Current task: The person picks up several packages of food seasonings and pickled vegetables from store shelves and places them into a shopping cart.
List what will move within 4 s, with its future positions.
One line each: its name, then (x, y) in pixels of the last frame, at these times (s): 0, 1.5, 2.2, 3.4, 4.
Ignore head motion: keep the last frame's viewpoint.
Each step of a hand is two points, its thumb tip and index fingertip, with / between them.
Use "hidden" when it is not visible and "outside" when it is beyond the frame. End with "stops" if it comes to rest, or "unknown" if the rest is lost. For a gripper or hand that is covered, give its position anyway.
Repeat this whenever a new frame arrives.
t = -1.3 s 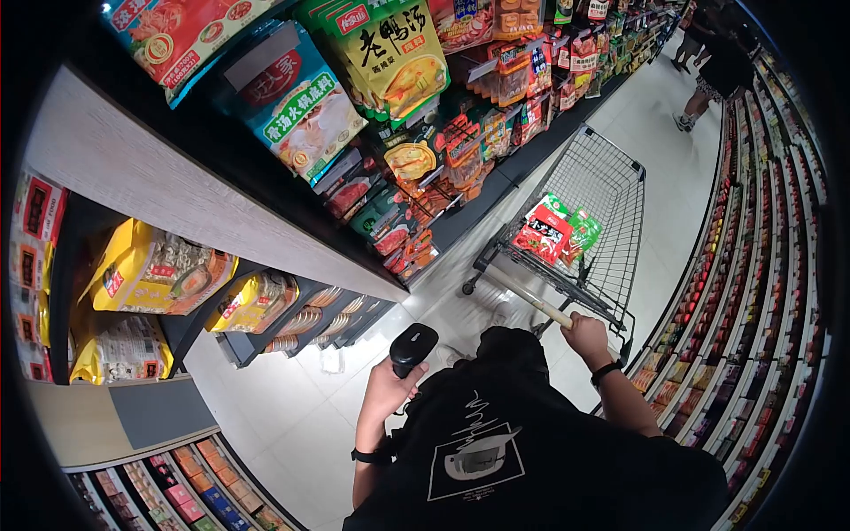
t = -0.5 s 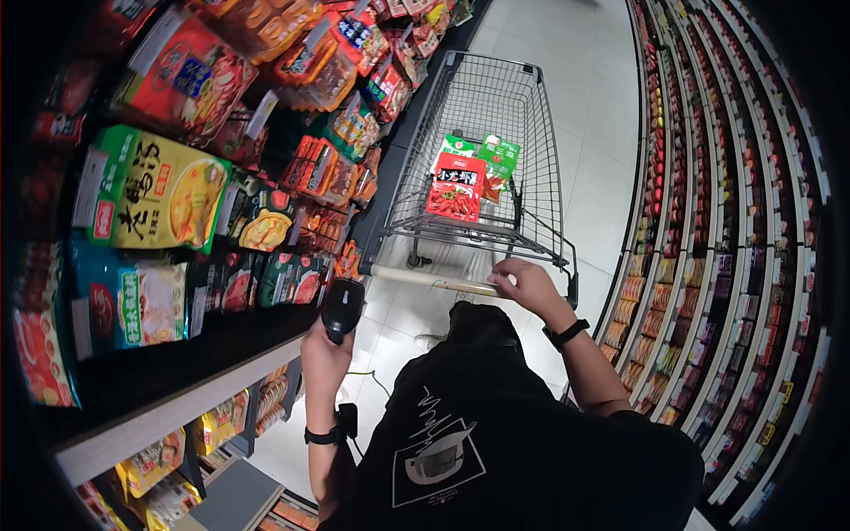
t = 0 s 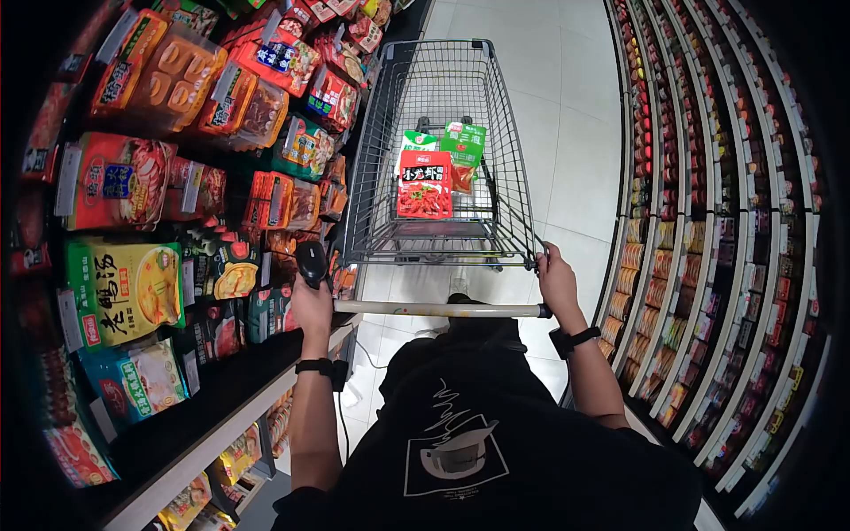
wire shopping cart: (438, 166) (460, 115) (446, 64) outside outside
black computer mouse: (312, 262) (334, 154) (336, 94) (384, 12) outside
left hand: (321, 282)/(310, 274) (341, 167)/(329, 161) (340, 108)/(331, 98) (386, 22)/(378, 17) outside
right hand: (541, 255)/(545, 245) (552, 163)/(554, 158) (544, 113)/(546, 110) (557, 29)/(557, 29) (556, 4)/(557, 4)

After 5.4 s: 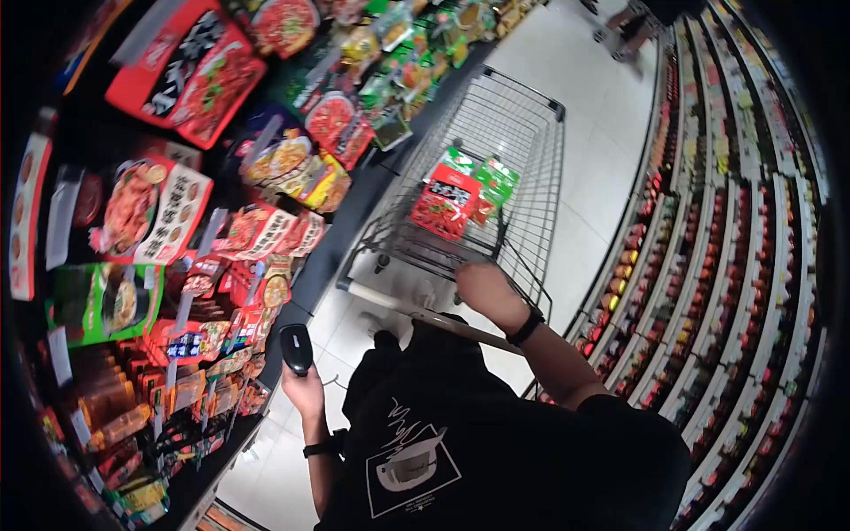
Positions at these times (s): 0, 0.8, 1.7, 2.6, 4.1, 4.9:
black computer mouse: (296, 348) (267, 421) (283, 420) (288, 408) (347, 397) (345, 439)
black and cream mala seasoning pouch: (139, 210) (136, 207) (145, 194) (428, 157) (501, 219) (501, 219)
left hand: (309, 361)/(300, 351) (280, 431)/(270, 427) (296, 430)/(289, 429) (297, 418)/(290, 415) (355, 414)/(347, 409) (355, 448)/(347, 445)
right hand: (470, 286)/(471, 285) (175, 201)/(183, 166) (158, 171)/(162, 172) (455, 179)/(451, 178) (439, 310)/(434, 292) (415, 327)/(430, 311)

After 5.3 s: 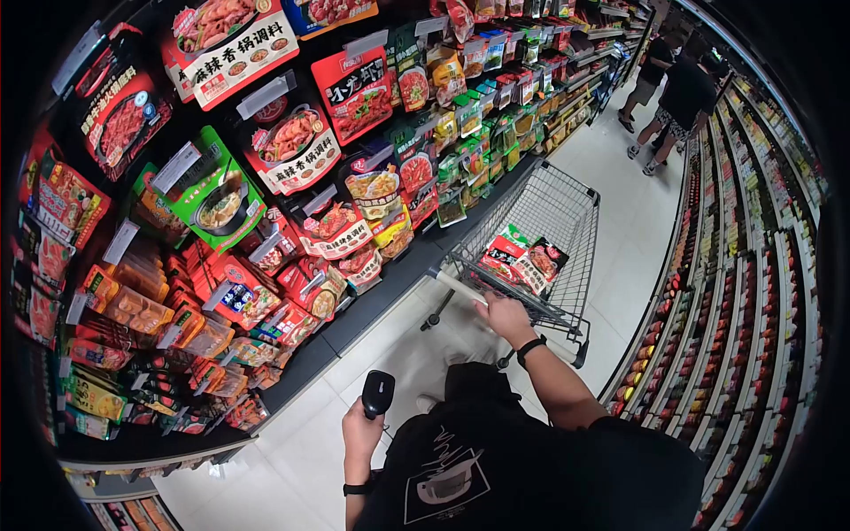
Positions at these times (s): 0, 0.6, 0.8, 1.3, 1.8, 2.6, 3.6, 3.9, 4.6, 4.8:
wire shopping cart: (529, 252) (548, 228) (549, 217) (542, 221) stops
black computer mouse: (377, 393) (408, 315) (423, 283) (397, 285) (334, 320) (333, 332) (340, 369) (343, 386) (336, 391) (333, 385)
black and red hot pot base pouch: (120, 113) (120, 113) (120, 113) (120, 113) (120, 113) (120, 113) (120, 113) (120, 113) (103, 115) (101, 114)
left hand: (380, 409)/(374, 402) (414, 333)/(405, 325) (429, 300)/(420, 294) (406, 302)/(395, 294) (348, 329)/(337, 327) (347, 342)/(334, 337) (358, 378)/(346, 378) (359, 394)/(348, 395) (353, 399)/(342, 399) (351, 393)/(339, 393)
right hand: (475, 303)/(490, 304) (514, 263)/(524, 276) (521, 257)/(530, 265) (436, 28)/(430, 24) outside (251, 40)/(255, 39) (266, 13)/outside (161, 112)/(171, 78) (115, 121)/(126, 119) (116, 108)/(123, 110)

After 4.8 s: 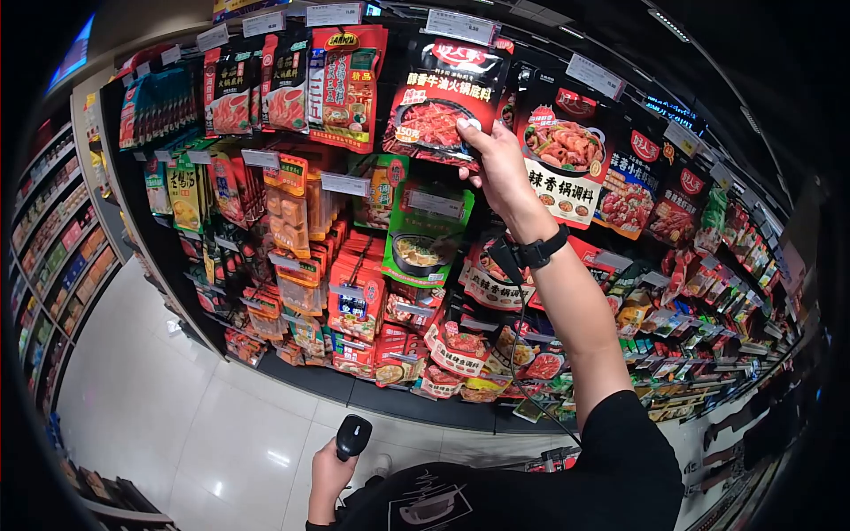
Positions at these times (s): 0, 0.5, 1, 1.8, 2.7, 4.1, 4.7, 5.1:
black computer mouse: (352, 435) (370, 425) (444, 420) (499, 439) (444, 428) (411, 407) (463, 412) (534, 431)
black and red hot pot base pouch: (444, 102) (476, 260) (616, 364) (605, 496) hidden hidden hidden (572, 479)
black and cream mala seasoning pouch: (564, 153) (564, 153) (564, 153) (564, 153) (564, 153) (568, 173) (625, 453) (608, 503)
left hand: (356, 453)/(349, 444) (374, 441)/(367, 432) (438, 436)/(438, 425) (492, 452)/(497, 443) (445, 445)/(441, 433) (409, 424)/(406, 411) (455, 425)/(457, 415) (531, 443)/(528, 438)
right hand: (463, 121)/(461, 126) (531, 279)/(519, 270) (633, 390)/(626, 388) (613, 505)/(607, 505) (613, 270)/(612, 259) (586, 209)/(581, 201) (614, 477)/(615, 475) (601, 513)/(601, 513)

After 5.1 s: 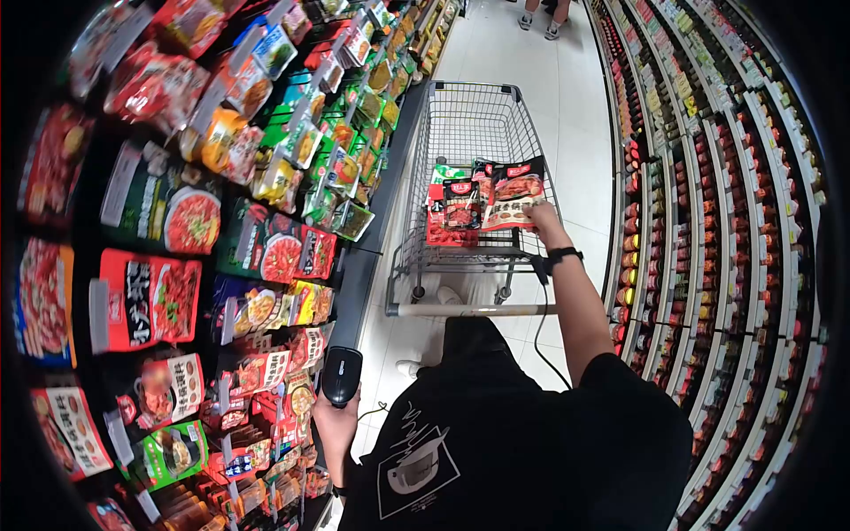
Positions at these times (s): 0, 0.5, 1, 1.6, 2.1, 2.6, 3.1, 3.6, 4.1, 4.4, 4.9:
black computer mouse: (341, 374) (370, 345) (378, 378) (395, 466) (390, 468) (398, 472) (403, 469) (397, 458) (392, 439) (394, 411) (407, 333)
black and cream mala seasoning pouch: (511, 194) (485, 180) (469, 186) stops
blue garlic crayfish seasoning pouch: (42, 303) (42, 303) (42, 303) (42, 303) (42, 303) (27, 300) hidden hidden (140, 277) (483, 124) (510, 174)
left hand: (356, 386)/(349, 384) (389, 356)/(378, 351) (394, 392)/(377, 384) (414, 465)/(405, 467) (408, 462)/(398, 461) (414, 465)/(412, 468) (419, 461)/(418, 464) (415, 453)/(411, 456) (412, 438)/(407, 440) (413, 414)/(406, 416) (424, 343)/(414, 344)
right hand: (520, 206)/(521, 204) (496, 199)/(502, 201) (427, 190)/(425, 185) (55, 284)/(51, 256) (54, 170)/(54, 131) (50, 291)/(56, 272) (33, 323)/(33, 308) unknown

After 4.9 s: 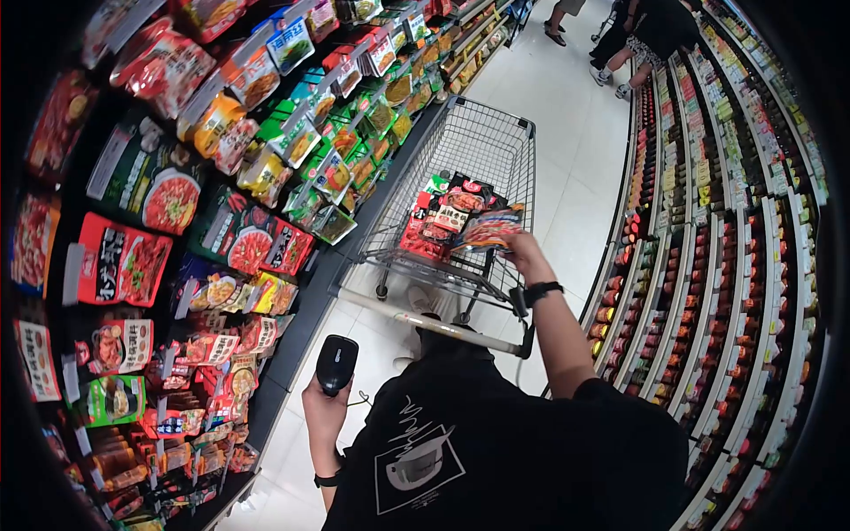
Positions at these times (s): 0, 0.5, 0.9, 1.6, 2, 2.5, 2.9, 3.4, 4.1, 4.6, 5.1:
wire shopping cart: (458, 212) (458, 212) (453, 212) (465, 215) (476, 195) (474, 144) stops
black computer mouse: (336, 362) (334, 356) (337, 384) (337, 409) (331, 384) (309, 305) (296, 305) (250, 288) (233, 254) (259, 229) (298, 208)
blue garlic crayfish seasoning pouch: (489, 228) (464, 203) stops
yellow soup seasoning pouch: (223, 131) (223, 131) (223, 131) (223, 131) (223, 131) (223, 131) (223, 131) (220, 141) (214, 141) (269, 127) (469, 127)
left hand: (349, 376)/(340, 374) (352, 369)/(342, 366) (354, 394)/(346, 392) (351, 420)/(342, 414) (346, 396)/(334, 389) (322, 324)/(309, 314) (312, 320)/(297, 313) (262, 304)/(250, 296) (236, 273)/(231, 264) (256, 250)/(254, 237) (298, 221)/(294, 212)
right hand: (501, 235)/(498, 229) (467, 225)/(473, 216) (396, 318)/(387, 298) (423, 323)/(445, 308) (438, 291)/(454, 280) (390, 234)/(401, 225) (254, 141)/(259, 124) (228, 136)/(232, 116) (220, 133)/(226, 131) (278, 129)/(287, 119) (479, 134)/(478, 137)

